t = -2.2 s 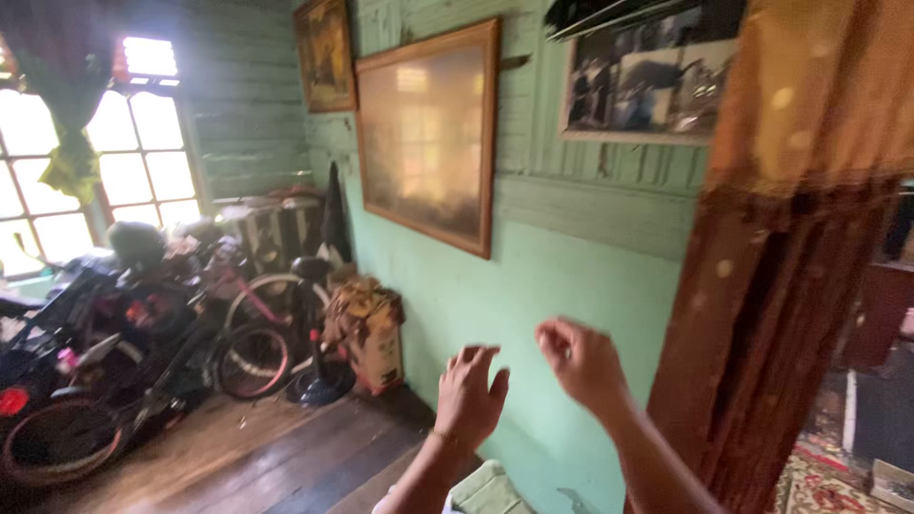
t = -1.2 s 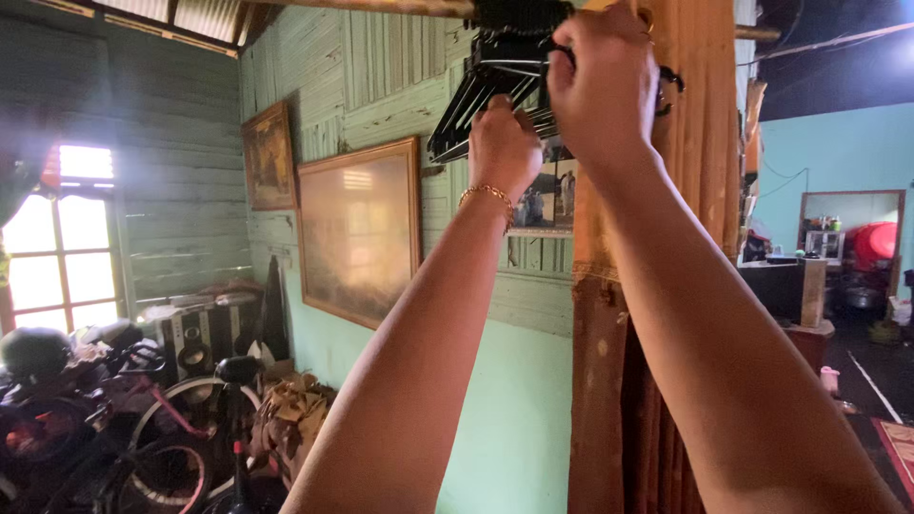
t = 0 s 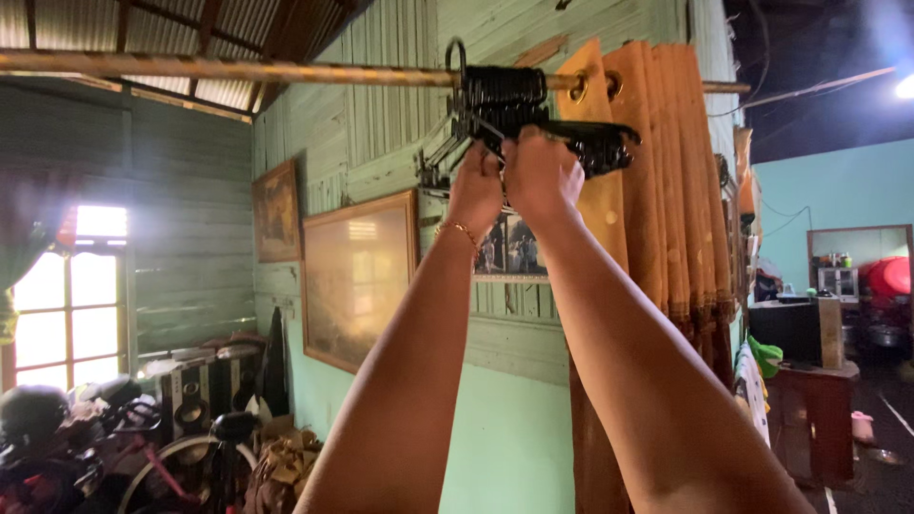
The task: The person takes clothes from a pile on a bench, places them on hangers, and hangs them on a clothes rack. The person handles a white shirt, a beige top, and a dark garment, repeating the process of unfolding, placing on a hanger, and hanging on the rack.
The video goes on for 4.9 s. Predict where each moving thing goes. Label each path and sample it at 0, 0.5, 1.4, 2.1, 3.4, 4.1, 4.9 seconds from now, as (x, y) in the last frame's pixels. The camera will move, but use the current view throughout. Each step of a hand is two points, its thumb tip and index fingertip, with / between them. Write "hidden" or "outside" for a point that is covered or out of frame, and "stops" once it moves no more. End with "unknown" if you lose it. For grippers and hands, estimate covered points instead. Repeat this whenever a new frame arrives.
black plastic hanger: (460, 126) (431, 195) outside outside outside outside outside
left hand: (491, 156)/(483, 142) (456, 183)/(468, 190) outside outside outside outside outside
right hand: (507, 143)/(524, 151) (477, 214)/(492, 222) outside outside outside outside outside

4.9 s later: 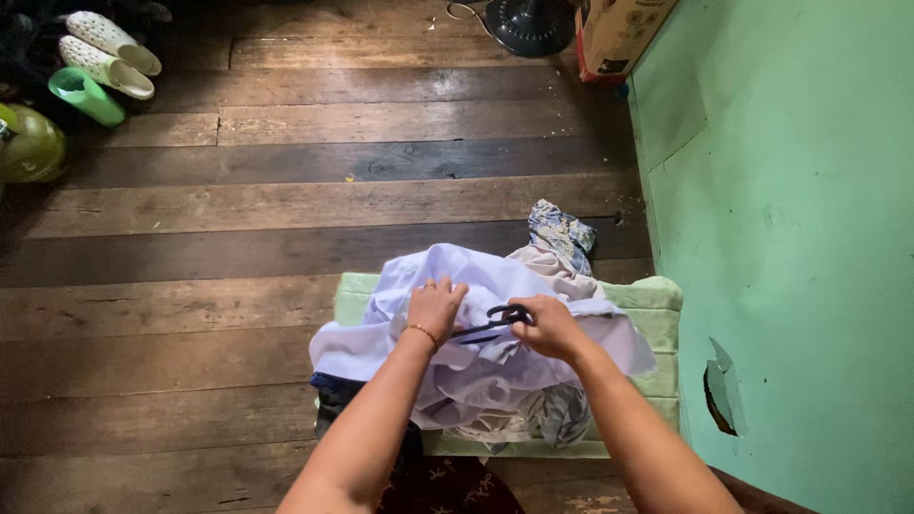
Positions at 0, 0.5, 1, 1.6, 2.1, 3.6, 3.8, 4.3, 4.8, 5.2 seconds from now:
black plastic hanger: (493, 326) (493, 325) (496, 322) (494, 305) (482, 280) (501, 295) (504, 300) (514, 293) stops
left hand: (457, 320)/(461, 294) (469, 313)/(462, 305) (432, 299)/(437, 290) (473, 288)/(469, 274) (459, 284)/(457, 279) (446, 320)/(440, 310) (462, 331)/(462, 328) (499, 329)/(498, 330) (494, 327)/(492, 331) (493, 316)/(492, 311)
right hand: (516, 327)/(510, 318) (516, 328)/(505, 318) (520, 327)/(508, 316) (510, 313)/(504, 305) (571, 317)/(558, 300) (524, 317)/(519, 312) (525, 318)/(525, 309) (547, 343)/(564, 337) (540, 342)/(539, 342) (541, 338)/(543, 337)

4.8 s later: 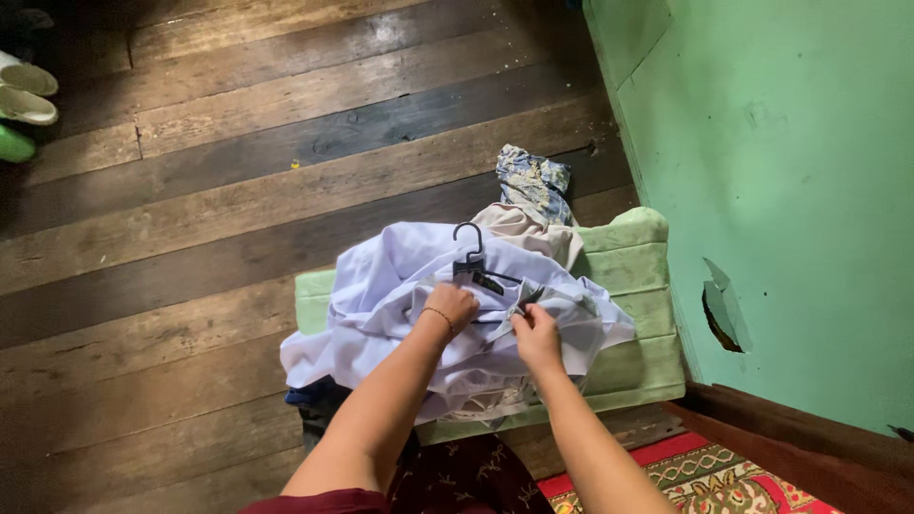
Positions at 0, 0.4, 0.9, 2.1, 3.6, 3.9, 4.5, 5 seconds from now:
left hand: (467, 306)/(466, 310) (463, 295)/(462, 290) (485, 295)/(481, 293) (487, 298)/(484, 291) (488, 292)/(483, 289) (484, 287)/(481, 285) (463, 302)/(458, 275) (419, 306)/(414, 291)
right hand: (513, 315)/(514, 314) (511, 311)/(514, 310) (498, 301)/(499, 299) (500, 297)/(495, 297) (491, 296)/(499, 297) (491, 296)/(497, 294) (515, 280)/(516, 279) (522, 292)/(516, 281)

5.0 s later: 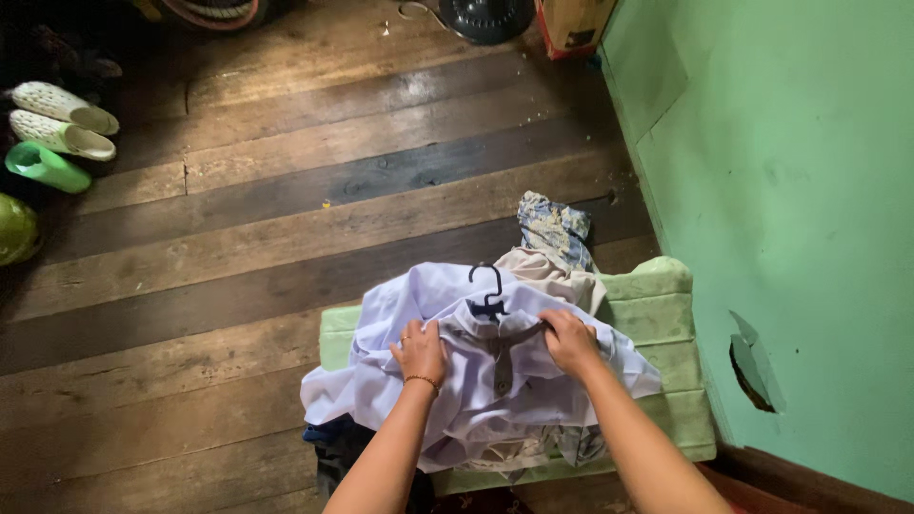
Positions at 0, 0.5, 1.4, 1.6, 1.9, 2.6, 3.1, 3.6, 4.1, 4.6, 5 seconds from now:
black plastic hanger: (487, 310) (493, 354) (374, 261) (354, 262) (310, 266) (44, 272) outside outside hidden hidden hidden
long white shirt: (471, 364) (469, 395) (425, 431) (417, 429) (398, 447) (315, 486) (298, 489) outside outside outside outside
left hand: (440, 340)/(435, 324) (437, 344)/(445, 336) (307, 260)/(306, 252) (280, 277)/(279, 260) (233, 257)/(238, 241) (84, 214)/(61, 184) (105, 254)/(54, 214) (151, 321)/(157, 294) unknown
right hand: (546, 329)/(540, 316) (515, 328)/(509, 330) (472, 287)/(457, 218) (499, 243)/(488, 219) (462, 286)/(466, 267) (383, 384)/(390, 354) (310, 398)/(320, 388) (106, 482)/(117, 449) unknown

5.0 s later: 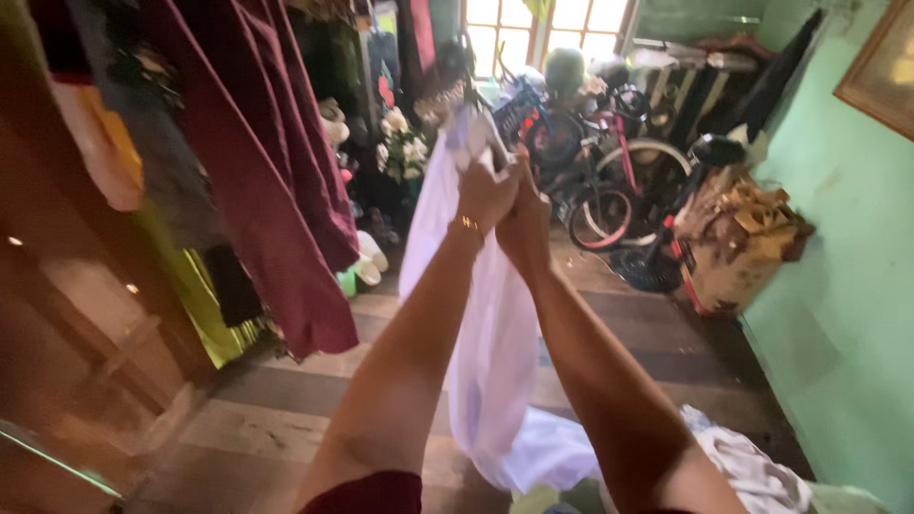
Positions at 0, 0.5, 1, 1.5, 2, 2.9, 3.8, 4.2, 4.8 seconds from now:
black plastic hanger: (468, 103) (423, 35) outside outside outside outside outside outside outside
long white shirt: (488, 314) (439, 278) (363, 157) (290, 18) outside outside outside outside outside
left hand: (520, 151)/(501, 154) (478, 104)/(444, 97) outside outside outside outside outside outside outside
right hand: (500, 186)/(512, 155) (434, 144)/(464, 104) outside outside outside outside outside outside outside

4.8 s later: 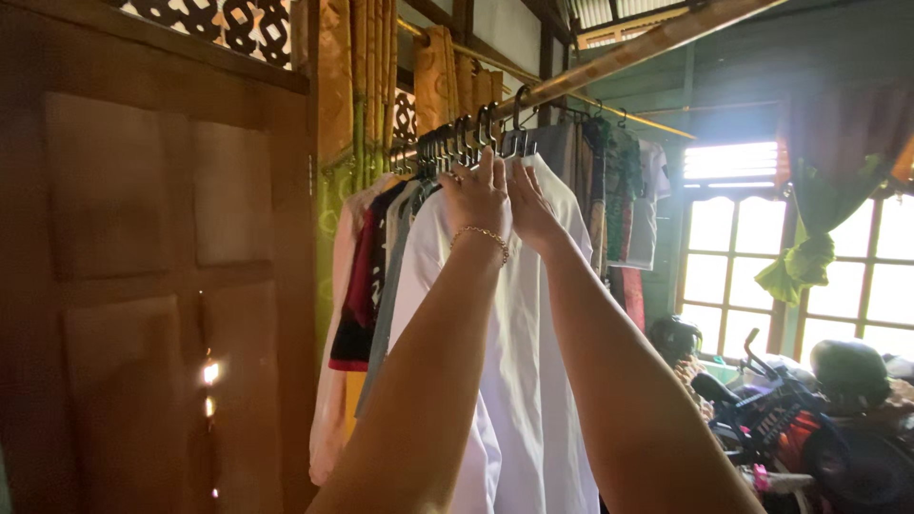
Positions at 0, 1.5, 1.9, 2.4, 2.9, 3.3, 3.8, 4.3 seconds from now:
long white shirt: (507, 350) outside stops
left hand: (498, 189)/(495, 153) (556, 409)/(549, 361) (589, 505)/(584, 460) outside outside outside outside unknown
right hand: (508, 197)/(506, 169) (567, 387)/(577, 360) (616, 513)/(618, 485) outside outside outside outside unknown

